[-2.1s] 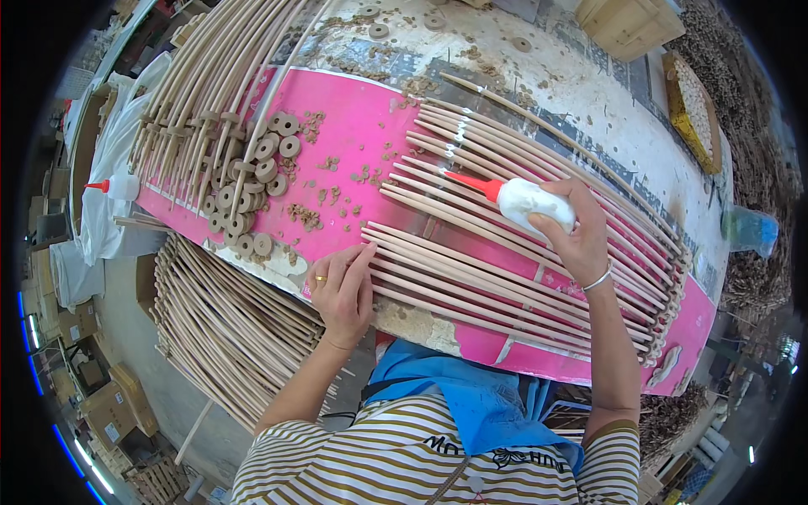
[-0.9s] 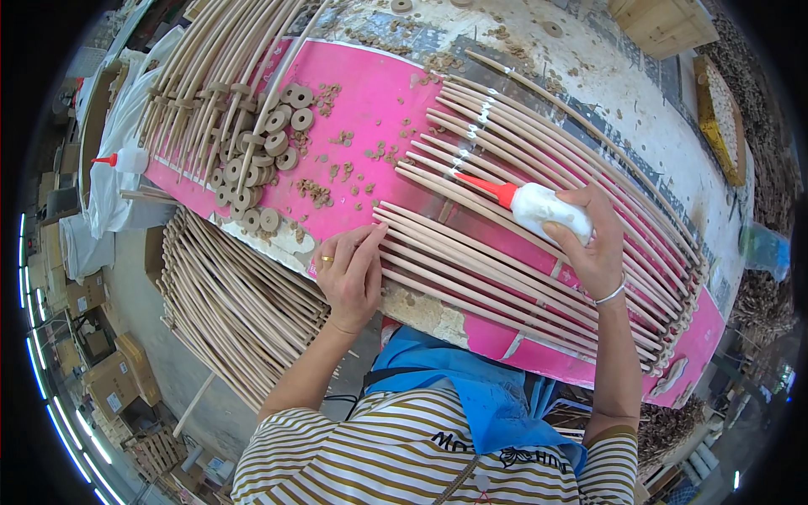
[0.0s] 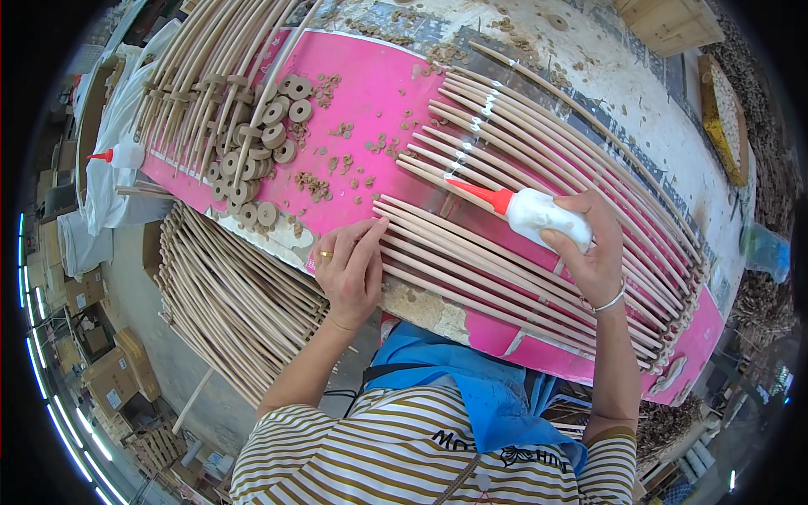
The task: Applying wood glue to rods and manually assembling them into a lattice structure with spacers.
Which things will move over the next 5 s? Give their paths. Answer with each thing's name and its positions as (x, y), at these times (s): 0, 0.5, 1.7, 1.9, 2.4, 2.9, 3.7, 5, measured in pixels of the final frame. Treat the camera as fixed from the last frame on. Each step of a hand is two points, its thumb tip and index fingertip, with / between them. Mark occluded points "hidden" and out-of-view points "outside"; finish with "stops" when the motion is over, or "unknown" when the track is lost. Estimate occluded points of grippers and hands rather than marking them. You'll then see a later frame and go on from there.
white glue bottle with red nozzle: (540, 216) (539, 221) (511, 250) (510, 250) (510, 259) (512, 263) (502, 273) (492, 288)
right hand: (547, 234)/(561, 206) (548, 237)/(561, 209) (523, 265)/(534, 234) (521, 266)/(533, 235) (522, 274)/(535, 242) (525, 278)/(536, 246) (517, 287)/(530, 256) (512, 303)/(522, 272)

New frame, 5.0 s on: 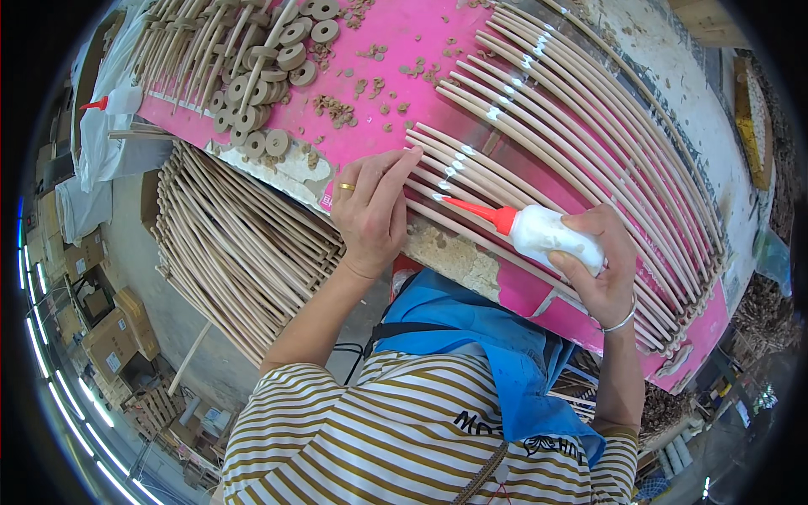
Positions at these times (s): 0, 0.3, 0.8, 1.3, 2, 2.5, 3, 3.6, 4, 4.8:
white glue bottle with red nozzle: (548, 236) (540, 248) (532, 258) (723, 332) (714, 299) (734, 311) stops
left hand: (396, 186)/(415, 148) (388, 183)/(407, 146) (380, 181)/(400, 146) (363, 162)/(365, 125) (358, 146)/(350, 112) (372, 154)/(365, 116) (470, 23)/outside outside unknown
right hand: (553, 259)/(568, 225) (544, 268)/(561, 234) (532, 270)/(549, 238) (684, 311)/(694, 286) (706, 281)/(716, 290) (706, 313)/(715, 309) (715, 247)/(726, 223) unknown

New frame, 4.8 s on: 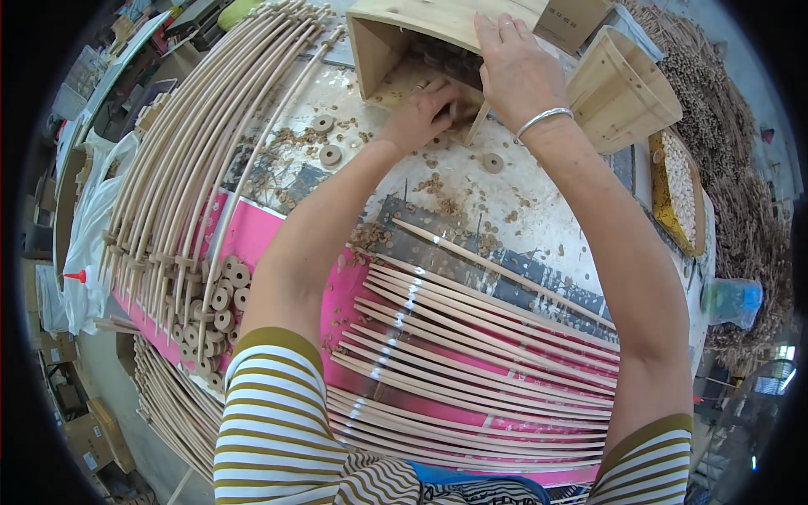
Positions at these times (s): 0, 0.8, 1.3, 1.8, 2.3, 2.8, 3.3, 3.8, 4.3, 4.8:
handful of brown spacer discs: (444, 116) (415, 139) (347, 212) (329, 220) stops
brown spacer disc: hidden hidden hidden hidden hidden hidden hidden (313, 290) (286, 231) (326, 241)
left hand: (452, 117)/(459, 103) (449, 139)/(450, 119) (356, 165)/(342, 151) (359, 143)/(355, 131) (394, 177)/(373, 155) (329, 202)/(326, 188) (337, 342)/(320, 291) (310, 302)/(313, 270) (272, 226)/(290, 210) (301, 219)/(320, 209)
right hand: (490, 57)/(482, 14) (494, 52)/(485, 12) (497, 47)/(504, 6) (434, 196)/(441, 162) (451, 194)/(439, 167) (404, 190)/(398, 160) (338, 309)/(333, 273) (358, 335)/(360, 282) (562, 299)/(563, 291) (583, 310)/(585, 300)

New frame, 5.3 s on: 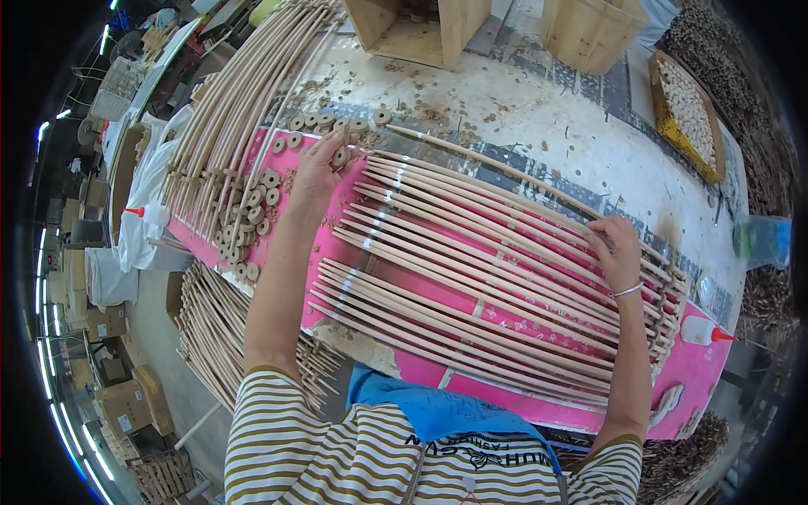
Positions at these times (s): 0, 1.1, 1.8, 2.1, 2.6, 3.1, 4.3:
long wooden rod: (530, 202) (523, 190) (554, 202) (553, 207) (553, 203) (552, 204) (533, 196)
brown spacer disc: (340, 157) (370, 142) (359, 135) (395, 145) (403, 145) (402, 149) (417, 154)
left hand: (337, 133)/(349, 130) (363, 131)/(372, 142) (358, 128)/(365, 135) (350, 138)/(352, 123) (361, 149)/(367, 121) (359, 149)/(370, 120) (411, 163)/(418, 142)
right hand: (592, 238)/(595, 228) (593, 225)/(592, 217) (581, 211)/(583, 209) (576, 215)/(578, 213) (582, 217)/(584, 213) (576, 214)/(577, 213) (590, 227)/(593, 224)

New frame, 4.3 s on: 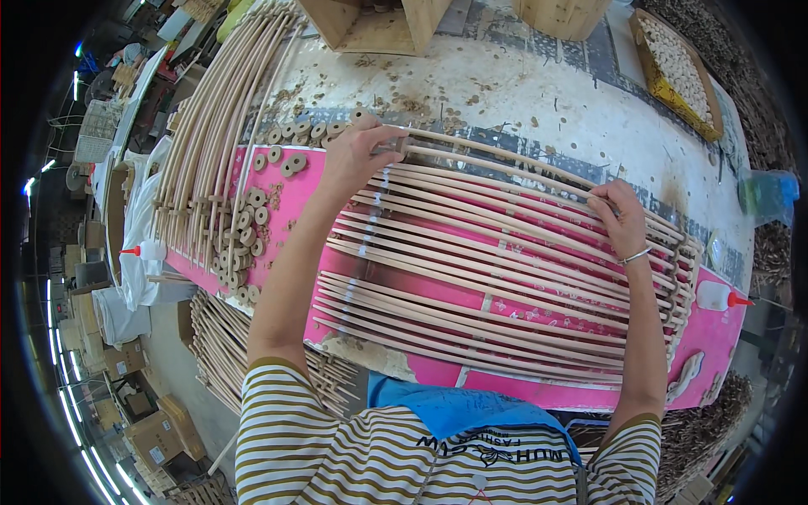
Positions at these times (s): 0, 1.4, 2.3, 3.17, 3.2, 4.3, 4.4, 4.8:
long wooden rod: (530, 175) (558, 114) stops
brown spacer disc: (403, 146) (434, 74) stops
brown spacer disc: hidden (357, 113) (347, 113) (381, 114) (383, 113) (404, 119) (401, 121) (404, 126)
left hand: (396, 158)/(401, 134) (357, 127)/(357, 106) (341, 110)/(351, 122) (369, 113)/(376, 122) (373, 114)/(380, 123) (385, 127)/(382, 105) (389, 134)/(391, 101) (399, 140)/(403, 116)
right hand: (593, 201)/(597, 197) (605, 135)/(608, 129) (583, 179)/(583, 170) (583, 174)/(584, 164) (583, 175)/(585, 165) (580, 174)/(583, 173) stops

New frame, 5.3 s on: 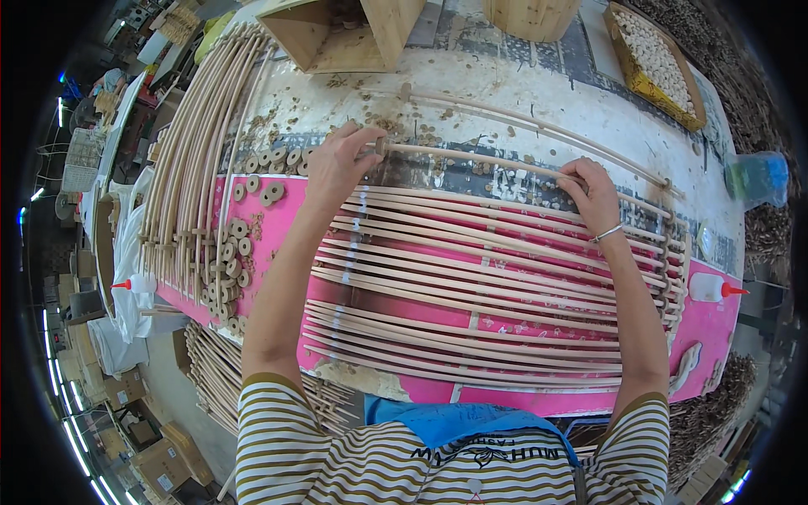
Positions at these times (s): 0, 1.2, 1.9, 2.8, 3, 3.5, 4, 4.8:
long wooden rod: (520, 165) (531, 132) stops
long wooden rod: (511, 205) (505, 204) (504, 185) (516, 174) (521, 176) (520, 178) (517, 177) (520, 146)
brown spacer disc: (381, 146) (400, 109) stops
brown spacer disc: hidden (309, 152) (321, 154) (367, 146) (334, 150) (344, 154) (380, 151) (397, 125)
left hand: (378, 160)/(382, 133) (314, 164)/(308, 144) (307, 156)/(313, 159) (359, 148)/(360, 158) (344, 150)/(345, 158) (347, 158)/(344, 155) (374, 166)/(380, 139) (306, 143)/(299, 128)
right hand: (563, 181)/(567, 174) (557, 214)/(558, 208) (564, 201)/(564, 198) (563, 191)/(566, 183) (549, 187)/(553, 184) (551, 187)/(553, 185) (558, 191)/(560, 187) (566, 165)/(568, 162)

